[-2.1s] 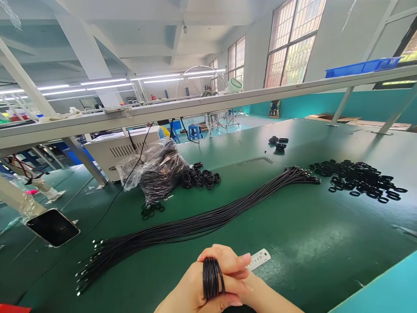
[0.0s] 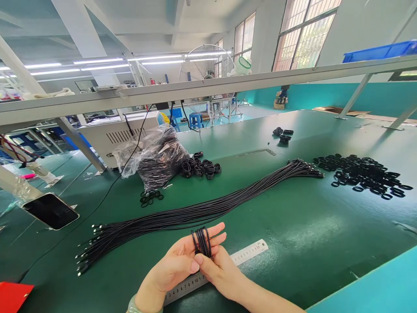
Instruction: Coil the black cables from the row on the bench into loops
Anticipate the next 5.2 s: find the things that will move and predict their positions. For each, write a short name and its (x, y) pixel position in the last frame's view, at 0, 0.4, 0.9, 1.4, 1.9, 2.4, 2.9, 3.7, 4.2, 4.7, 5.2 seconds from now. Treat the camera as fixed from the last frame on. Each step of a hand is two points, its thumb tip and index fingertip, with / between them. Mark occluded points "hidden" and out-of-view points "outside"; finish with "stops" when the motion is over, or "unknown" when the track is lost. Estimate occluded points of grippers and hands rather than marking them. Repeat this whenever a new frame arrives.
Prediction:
black cable: (203, 243) (203, 239) (214, 231) (210, 240) (206, 249) (205, 253) (204, 251) (219, 236) (220, 235) (221, 234) (214, 244)
left hand: (197, 269)/(218, 227) (198, 248)/(214, 231) (145, 219)/(184, 208) (163, 224)/(189, 212) (209, 254)/(203, 228) (195, 232)/(202, 232) (206, 248)/(204, 230) (153, 224)/(181, 206) (189, 245)/(193, 256) (190, 247)/(197, 257) (182, 232)/(191, 222)
right hand: (195, 253)/(199, 266) (195, 245)/(196, 252) (207, 235)/(205, 241) unknown

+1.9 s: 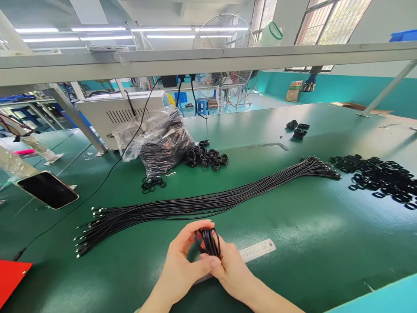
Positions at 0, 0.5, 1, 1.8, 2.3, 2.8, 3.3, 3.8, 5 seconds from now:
black cable: (209, 243) (208, 247) (207, 244) (223, 231) (222, 228) (223, 227) (217, 238) (231, 213) (273, 198)
left hand: (216, 253)/(209, 223) (200, 227)/(207, 227) (211, 244)/(209, 224) (154, 214)/(185, 197) (192, 238)/(196, 249) (192, 239)/(198, 249) (185, 224)/(195, 213) (156, 213)/(168, 212) unknown
right hand: (203, 252)/(201, 246) (202, 258)/(202, 257) (204, 254)/(205, 256) (214, 236)/(211, 244) (231, 229)/(226, 211) (225, 226)/(224, 212) (208, 242)/(210, 224) (236, 213)/(235, 208) (273, 196)/(267, 196)

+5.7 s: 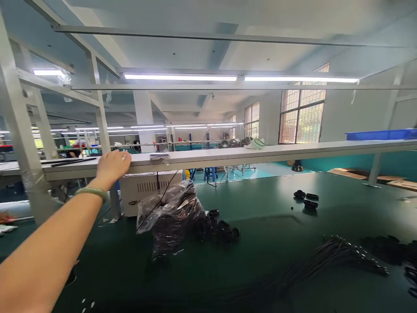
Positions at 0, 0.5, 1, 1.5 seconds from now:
black cable: (309, 309) (309, 312) (309, 312) (288, 294)

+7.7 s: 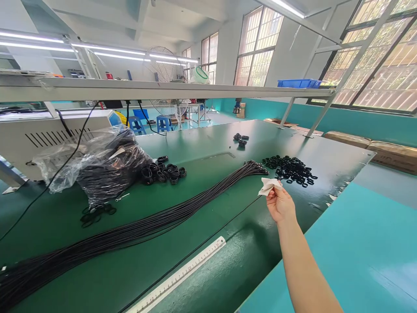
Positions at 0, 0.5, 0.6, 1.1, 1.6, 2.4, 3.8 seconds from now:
black cable: (199, 247) (209, 281) (221, 281) (229, 270) (215, 284) (212, 290) (202, 287)
white cloth: (269, 186) (267, 189) (260, 190) (209, 232) (188, 245) (181, 253) (170, 282)
right hand: (270, 181)/(275, 181) (277, 180)/(274, 185) (270, 182)/(264, 189) (208, 211)/(210, 229) (180, 222)/(180, 232) (170, 224)/(173, 238) (155, 259)/(171, 271)

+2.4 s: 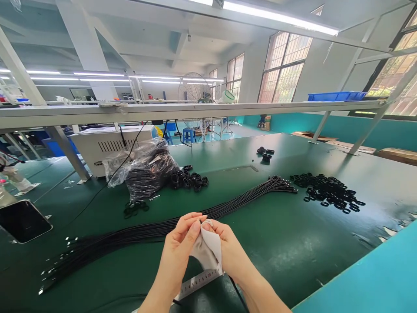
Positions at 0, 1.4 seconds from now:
black cable: (236, 290) (226, 284)
white cloth: (208, 249) (198, 273)
left hand: (200, 220)/(205, 221) (176, 223)/(181, 227)
right hand: (201, 221)/(201, 235) (187, 249)/(198, 263)

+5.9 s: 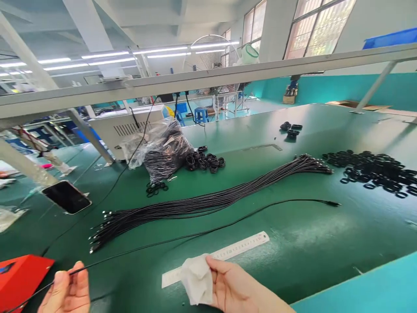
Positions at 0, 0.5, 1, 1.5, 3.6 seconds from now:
black cable: (192, 237) (195, 232) (198, 225) (214, 231) (211, 237)
white cloth: (197, 279) (180, 252) (177, 268) (173, 272) (230, 238)
left hand: (72, 278)/(61, 275) (58, 293)/(74, 277) (144, 253)/(149, 246) (139, 265)/(136, 259) (212, 251)/(219, 251)
right hand: (208, 249)/(196, 260) (187, 237)/(182, 237) (182, 248)/(175, 248) (179, 274)/(174, 253) (235, 229)/(226, 238)

